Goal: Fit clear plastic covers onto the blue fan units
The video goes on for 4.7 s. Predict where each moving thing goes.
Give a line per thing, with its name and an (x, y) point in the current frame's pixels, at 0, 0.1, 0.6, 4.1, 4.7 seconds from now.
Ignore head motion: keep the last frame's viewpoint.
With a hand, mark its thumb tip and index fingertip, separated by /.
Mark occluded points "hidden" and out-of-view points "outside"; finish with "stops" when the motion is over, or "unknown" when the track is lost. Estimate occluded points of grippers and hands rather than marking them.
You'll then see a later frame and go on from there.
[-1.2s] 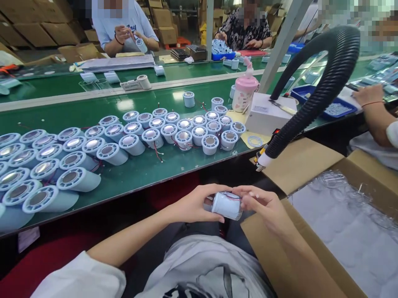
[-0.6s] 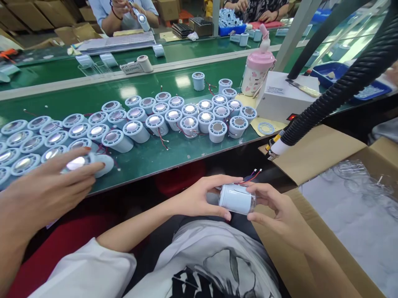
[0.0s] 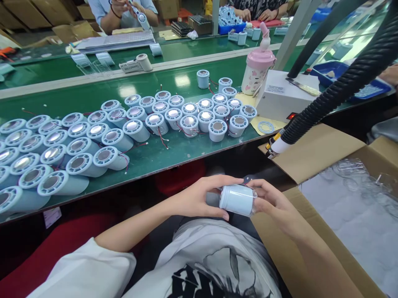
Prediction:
light blue fan unit: (157, 123) (157, 123) (157, 123) (158, 150) (220, 187)
left hand: (230, 225)/(246, 182) (229, 223)/(245, 182) (229, 224)/(243, 184) (167, 143)/(171, 146) (232, 197)/(232, 181)
right hand: (251, 197)/(246, 189) (252, 194)/(246, 190) (250, 182)/(240, 201) unknown

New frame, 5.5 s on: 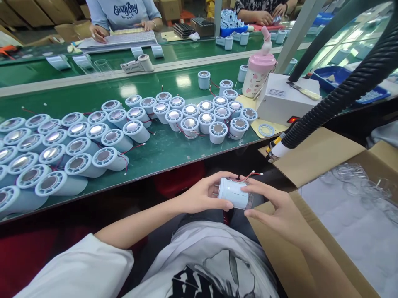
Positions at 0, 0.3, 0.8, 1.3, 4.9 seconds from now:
light blue fan unit: (234, 193) (236, 200) (238, 202) (238, 203) hidden
clear plastic cover: (239, 195) (241, 201) (243, 203) (243, 205) hidden
light blue fan unit: (110, 159) (110, 159) (110, 159) (110, 159) (183, 185)
left hand: (233, 211)/(240, 179) (233, 225)/(244, 182) (233, 226)/(247, 185) (232, 226)/(246, 186) (176, 167)/(190, 186)
right hand: (246, 211)/(241, 192) (250, 216)/(247, 195) (253, 206)/(248, 192) (254, 192)/(246, 195) (234, 212)/(226, 191)

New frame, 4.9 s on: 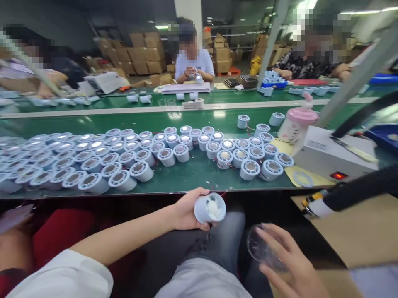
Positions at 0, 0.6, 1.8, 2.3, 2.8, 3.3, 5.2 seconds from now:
light blue fan unit: (210, 209) (260, 234) (271, 247) (271, 248) (273, 249) (271, 244) hidden
clear plastic cover: (264, 248) (274, 249) (276, 251) (276, 252) (278, 254) (275, 247) hidden
left hand: (211, 189)/(218, 212) (270, 260)/(273, 229) (264, 275)/(283, 231) (261, 277)/(283, 233) (260, 277)/(286, 236) (267, 267)/(277, 228) unknown
right hand: (262, 260)/(256, 230) (273, 245)/(273, 258) (285, 265)/(282, 239) (292, 248)/(282, 242) (291, 234)/(275, 252) (290, 262)/(289, 236) unknown

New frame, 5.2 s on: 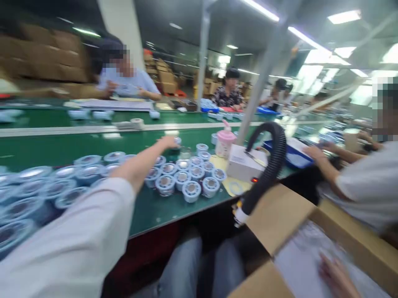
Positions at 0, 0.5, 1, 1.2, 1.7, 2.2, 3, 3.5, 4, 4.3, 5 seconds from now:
light blue fan unit: hidden (87, 205) (135, 251) (171, 283) (190, 268) (201, 280) (212, 284) (212, 288) (213, 287) (215, 291) (215, 282)
clear plastic cover: hidden hidden hidden (205, 255) (215, 261) (214, 284) (218, 284) (218, 289) (219, 289) (221, 291) (219, 284)

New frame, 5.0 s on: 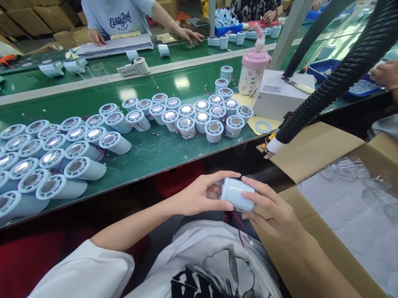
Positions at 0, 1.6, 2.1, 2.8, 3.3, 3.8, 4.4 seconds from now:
light blue fan unit: (114, 142) (114, 142) (121, 153) (209, 195) (226, 189) (232, 189) (234, 193)
clear plastic cover: hidden hidden hidden (235, 180) (238, 194) (238, 190) (239, 195)
left hand: (234, 212)/(241, 176) (122, 96)/(115, 101) (127, 153)/(123, 147) (216, 174)/(218, 187) (231, 211)/(237, 178) (234, 203)/(238, 174) (232, 218)/(243, 176)

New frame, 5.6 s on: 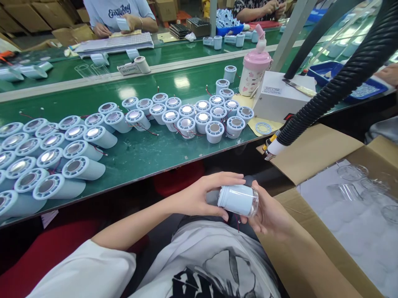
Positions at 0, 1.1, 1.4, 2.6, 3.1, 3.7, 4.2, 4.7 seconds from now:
light blue fan unit: (137, 119) (137, 119) (137, 119) (137, 119) (134, 138) (210, 192) (219, 204) (227, 192)
left hand: (230, 225)/(247, 184) (230, 209)/(239, 175) (232, 208)/(241, 175) unknown
right hand: (248, 179)/(236, 205) (243, 215)/(239, 187) (244, 214)/(239, 188) unknown

